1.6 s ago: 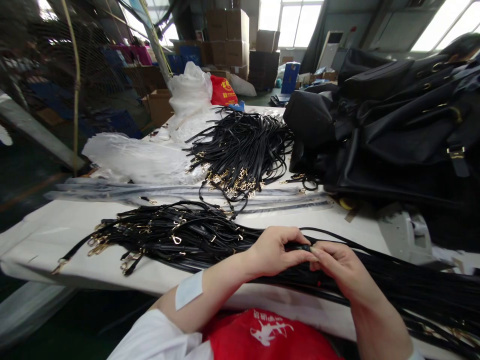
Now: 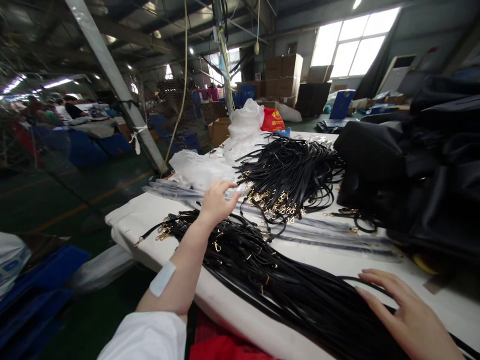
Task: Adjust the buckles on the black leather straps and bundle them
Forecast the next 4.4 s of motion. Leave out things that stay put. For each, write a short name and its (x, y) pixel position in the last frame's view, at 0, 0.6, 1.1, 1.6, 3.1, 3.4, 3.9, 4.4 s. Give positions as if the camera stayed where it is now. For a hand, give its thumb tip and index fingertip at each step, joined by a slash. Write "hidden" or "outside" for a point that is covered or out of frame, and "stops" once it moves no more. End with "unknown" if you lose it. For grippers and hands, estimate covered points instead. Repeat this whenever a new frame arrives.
long black leather strap with gold clasp: hidden hidden (282, 207) (324, 256) (384, 325) (357, 305) (330, 314) (338, 311)
left hand: (242, 193)/(241, 190) (276, 209)/(271, 205) (284, 220)/(279, 226) (325, 280)/(315, 285) (349, 319)/(339, 315) (345, 310)/(338, 308) (298, 243)/(297, 250) (271, 232)/(270, 225)

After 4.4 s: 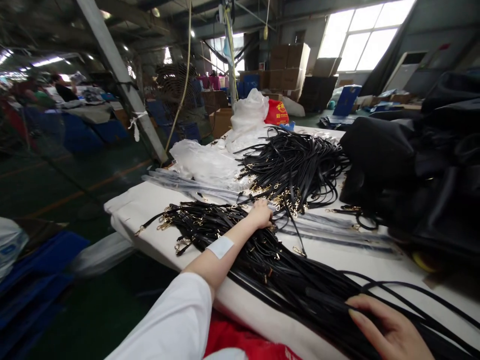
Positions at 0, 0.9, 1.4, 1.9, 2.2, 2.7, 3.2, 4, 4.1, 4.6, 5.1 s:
long black leather strap with gold clasp: (341, 305) (364, 299) (355, 286) (346, 268) (342, 269) (343, 270) (343, 269) (347, 272) (348, 272) (350, 275) (352, 276)
short black strap with gold buckle and clasp: (264, 212) (265, 257) (291, 238) (315, 248) (319, 253) (321, 251) (312, 242) (323, 247) (327, 250) (329, 253) (333, 257)
left hand: (273, 226)/(272, 220) (274, 230)/(267, 224) (291, 239)/(298, 243) (317, 259)/(336, 252) (322, 239)/(338, 257) (328, 235)/(331, 256) (340, 248)/(317, 244) (327, 236)/(338, 253) (333, 240)/(343, 258) (338, 235)/(343, 254) (336, 238)/(345, 257)
right hand: (349, 312)/(347, 310) (363, 305)/(361, 313) (355, 292)/(350, 294) (355, 274)/(346, 287) (348, 273)/(342, 288) (351, 273)/(344, 288) (351, 272)/(344, 288) (356, 277)/(353, 294) stops

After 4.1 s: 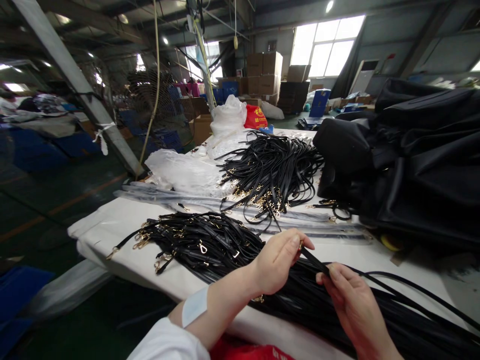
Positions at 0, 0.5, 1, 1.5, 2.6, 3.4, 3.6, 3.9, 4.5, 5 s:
long black leather strap with gold clasp: (319, 264) (321, 266) (322, 267) (315, 258) (390, 285) (396, 286) (397, 289) (393, 289) (387, 290) (386, 290)
short black strap with gold buckle and clasp: (297, 246) (298, 249) (303, 252) hidden (320, 272) (327, 271) (327, 271) (321, 267) (317, 264) (317, 266)
left hand: (300, 235)/(312, 251) (303, 231)/(311, 247) (302, 234)/(315, 249) (323, 258)/(329, 265) (323, 280)/(334, 273) (331, 277)/(340, 271) (331, 276)/(339, 269) (325, 273)/(334, 266) (322, 272)/(330, 265) (322, 272)/(329, 264)
right hand: (327, 268)/(328, 285) (328, 269)/(326, 284) (329, 268)/(328, 284) (327, 268)/(322, 277) (363, 268)/(346, 272) (368, 270)/(351, 270) (368, 271)/(350, 270) (359, 271)/(346, 272) stops

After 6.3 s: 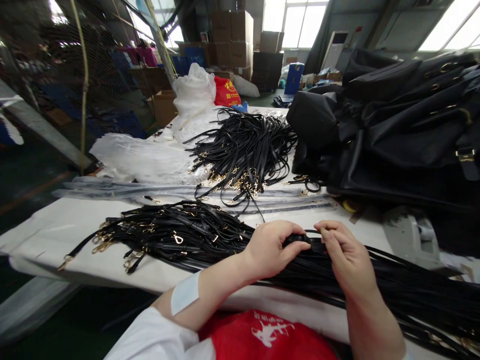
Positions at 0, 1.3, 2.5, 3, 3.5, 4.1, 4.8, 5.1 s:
long black leather strap with gold clasp: (315, 236) (319, 242) (324, 242) (330, 241) (328, 243) (324, 247) (313, 251) (330, 260)
short black strap with gold buckle and clasp: (296, 239) (301, 241) (311, 242) (314, 240) (307, 242) (302, 244) (291, 252) (281, 241)
right hand: (323, 232)/(322, 250) (315, 241)/(311, 250) (323, 240)/(317, 246) (328, 240)/(328, 246) (329, 245)/(330, 252) (316, 259)/(314, 245) (305, 259)/(310, 258) (325, 261)/(331, 260)

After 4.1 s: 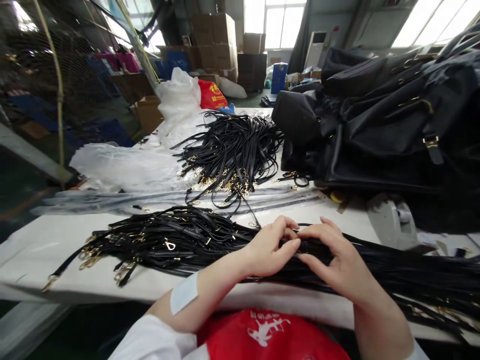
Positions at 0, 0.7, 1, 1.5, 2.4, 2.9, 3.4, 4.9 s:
long black leather strap with gold clasp: (307, 238) (298, 243) (313, 249) (295, 243) (307, 239) (301, 249) (300, 247) hidden
short black strap with gold buckle and clasp: (288, 237) (279, 246) (268, 236) (271, 241) (281, 238) (282, 247) (283, 246) hidden
left hand: (301, 243)/(300, 235) (297, 240)/(284, 256) (273, 229)/(265, 246) (277, 252)/(274, 252) (291, 245)/(290, 237) (300, 260)/(295, 250) (303, 261)/(296, 248) (233, 205)/(229, 201)
right hand: (301, 250)/(299, 237) (291, 251)/(296, 249) (310, 251)/(315, 249) (293, 248)/(292, 249) (308, 233)/(317, 254) (297, 246)/(313, 266) (294, 244)/(306, 262) (290, 252)/(290, 249)

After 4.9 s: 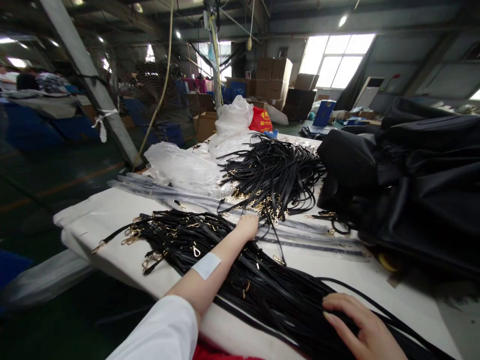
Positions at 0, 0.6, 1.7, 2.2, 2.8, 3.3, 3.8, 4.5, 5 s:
long black leather strap with gold clasp: (253, 208) (270, 254) (387, 289) (392, 343) (328, 306) (329, 328) (350, 319) (343, 316) (348, 321)
short black strap with gold buckle and clasp: hidden hidden hidden hidden (281, 246) (282, 250) (251, 246) (242, 235) (265, 224)
left hand: (262, 228)/(259, 223) (295, 279)/(291, 285) (268, 229)/(258, 233) (323, 314)/(314, 314) (315, 311)/(305, 312) (292, 248)/(287, 244) (250, 254)/(252, 256) (239, 246)/(237, 244) (276, 239)/(273, 238)
right hand: (327, 315)/(325, 311) (312, 287)/(300, 278) unknown

